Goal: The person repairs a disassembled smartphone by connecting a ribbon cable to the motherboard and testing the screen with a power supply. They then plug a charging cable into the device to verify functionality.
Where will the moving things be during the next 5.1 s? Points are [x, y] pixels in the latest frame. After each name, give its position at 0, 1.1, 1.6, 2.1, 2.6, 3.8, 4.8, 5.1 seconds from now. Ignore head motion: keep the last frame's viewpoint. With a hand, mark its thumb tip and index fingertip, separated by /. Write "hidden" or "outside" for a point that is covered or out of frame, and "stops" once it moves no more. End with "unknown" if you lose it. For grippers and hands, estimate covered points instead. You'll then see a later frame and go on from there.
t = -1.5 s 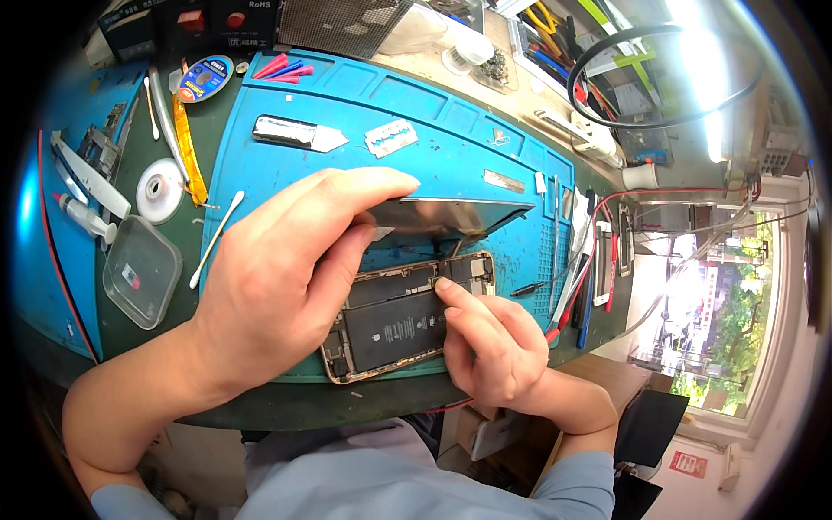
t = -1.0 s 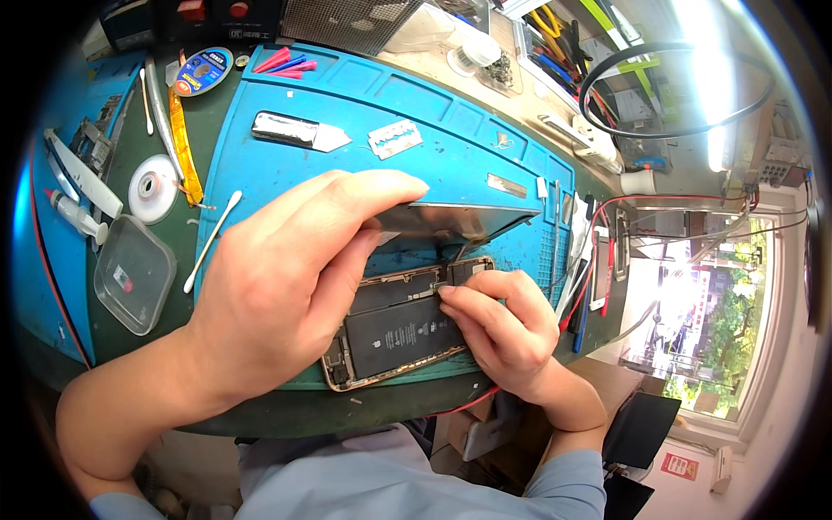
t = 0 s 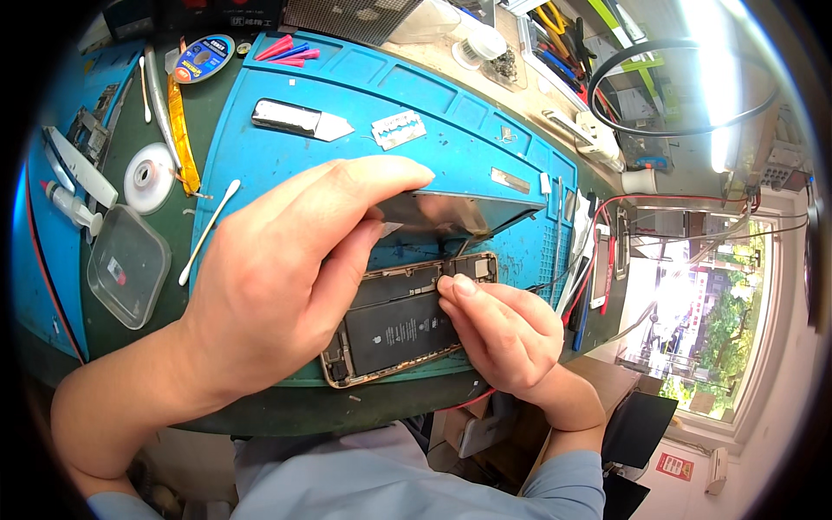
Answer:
disassembled smartphone with black screen: [410, 292] [404, 294] [414, 299] [433, 302] [461, 333] [436, 332] stops
red multimeter probe: [568, 315] [568, 315] [568, 315] [568, 315] [568, 315] [539, 375] [217, 342] hidden
red and black power supply lead: [602, 212] [602, 212] [602, 212] [602, 212] [602, 212] [637, 315] [663, 390] [723, 448]
left hand: [356, 225]/[413, 177] [362, 225]/[419, 179] [359, 221]/[417, 173] [350, 222]/[390, 186] [308, 315]/[372, 293] [479, 371]/[504, 338] [222, 351]/[222, 338] [221, 342]/[219, 329]
right hand: [456, 302]/[464, 277] [439, 327]/[404, 312] [464, 310]/[468, 279] [450, 326]/[444, 290] [572, 355]/[584, 346] [558, 304]/[553, 296] [606, 391]/[605, 376] [672, 313]/[671, 300]

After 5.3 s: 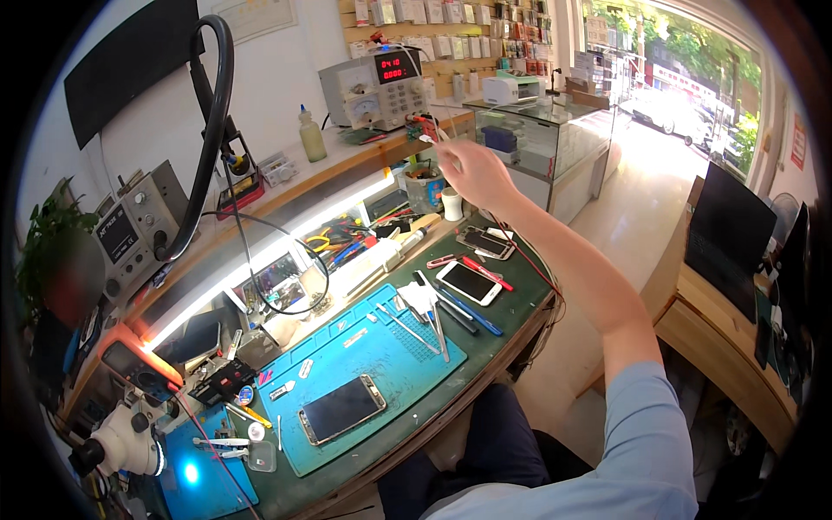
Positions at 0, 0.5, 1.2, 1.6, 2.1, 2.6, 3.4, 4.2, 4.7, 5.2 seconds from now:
red and black power supply lead: [523, 255] [523, 255] [523, 255] [523, 255] [523, 255] [523, 255] [523, 255] [518, 233] [538, 213] [541, 224]
white power supply cable: [426, 91] [442, 98] [528, 279] [469, 320] [456, 118] stops
left hand: outside outside [437, 486]/[437, 465] [531, 491]/[537, 456] [322, 456]/[312, 439] [331, 455]/[311, 442] [324, 455]/[306, 435] stops
right hand: [445, 165]/[443, 152] [424, 124]/[438, 102] [593, 437]/[565, 448] [543, 417]/[527, 411] [465, 211]/[464, 172] [373, 133]/[392, 89] [417, 128]/[419, 92] [524, 258]/[532, 240] [566, 221]/[570, 218] [558, 241]/[554, 241]

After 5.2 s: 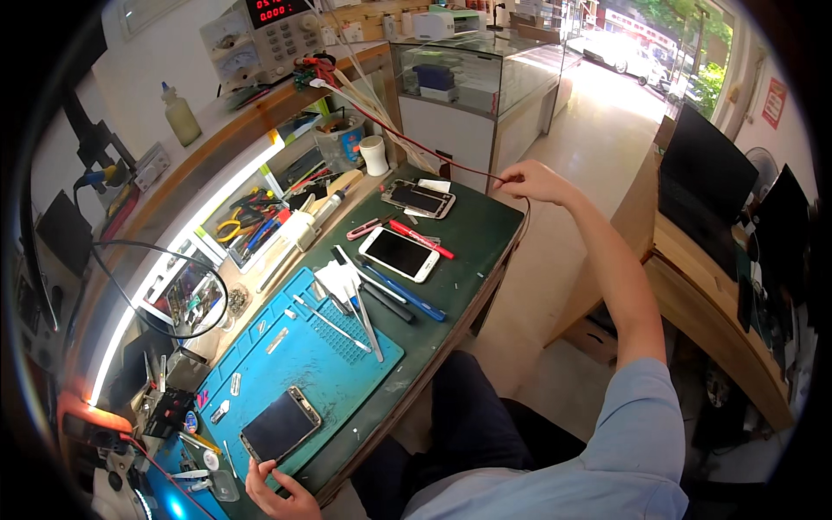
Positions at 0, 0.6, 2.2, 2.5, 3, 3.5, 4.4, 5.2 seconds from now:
red and black power supply lead: [481, 174] [432, 225] [381, 128] stops
white multi-head charging cable: [397, 136] [397, 136] [531, 145] [535, 238] [415, 373] [451, 383] [344, 442] [320, 391]
left hand: [271, 474]/[247, 458] [270, 474]/[248, 457] [276, 468]/[261, 458] [352, 484]/[344, 469] [456, 411]/[476, 406] [450, 456]/[476, 450] [330, 445]/[324, 429] [246, 458]/[230, 443]
right hand: [505, 189]/[500, 189] [437, 250]/[440, 247] [555, 170]/[571, 183] [521, 251]/[524, 270] [518, 416]/[509, 464] [600, 307]/[598, 310] [349, 445]/[345, 435] [328, 391]/[330, 384]

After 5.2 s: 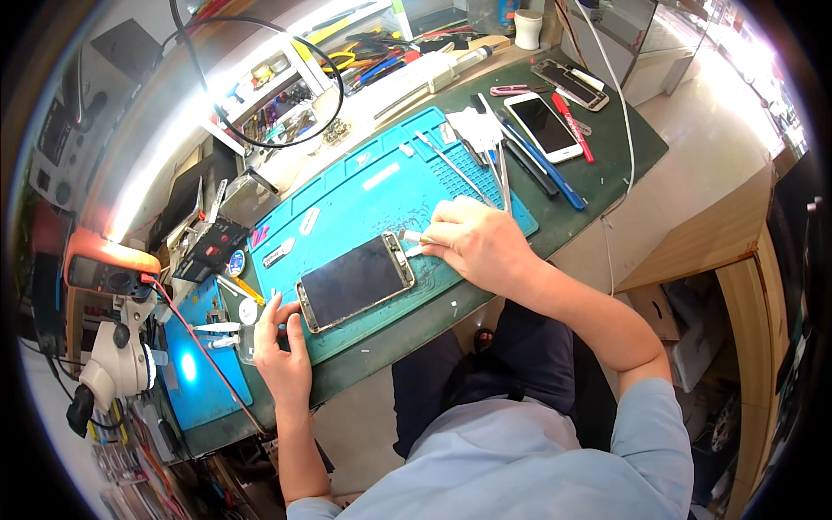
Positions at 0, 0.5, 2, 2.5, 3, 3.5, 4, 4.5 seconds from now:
white multi-head charging cable: [435, 243] [436, 245] [538, 283] stops
left hand: [293, 316]/[278, 294] [292, 315]/[280, 297] [244, 243]/[247, 235] [199, 288]/[244, 278] [195, 275]/[215, 264] stops
right hand: [428, 250]/[432, 243] [426, 252]/[432, 244] [358, 156]/[375, 156] [367, 165]/[381, 163] [374, 188]/[389, 184] [375, 186]/[386, 184] stops

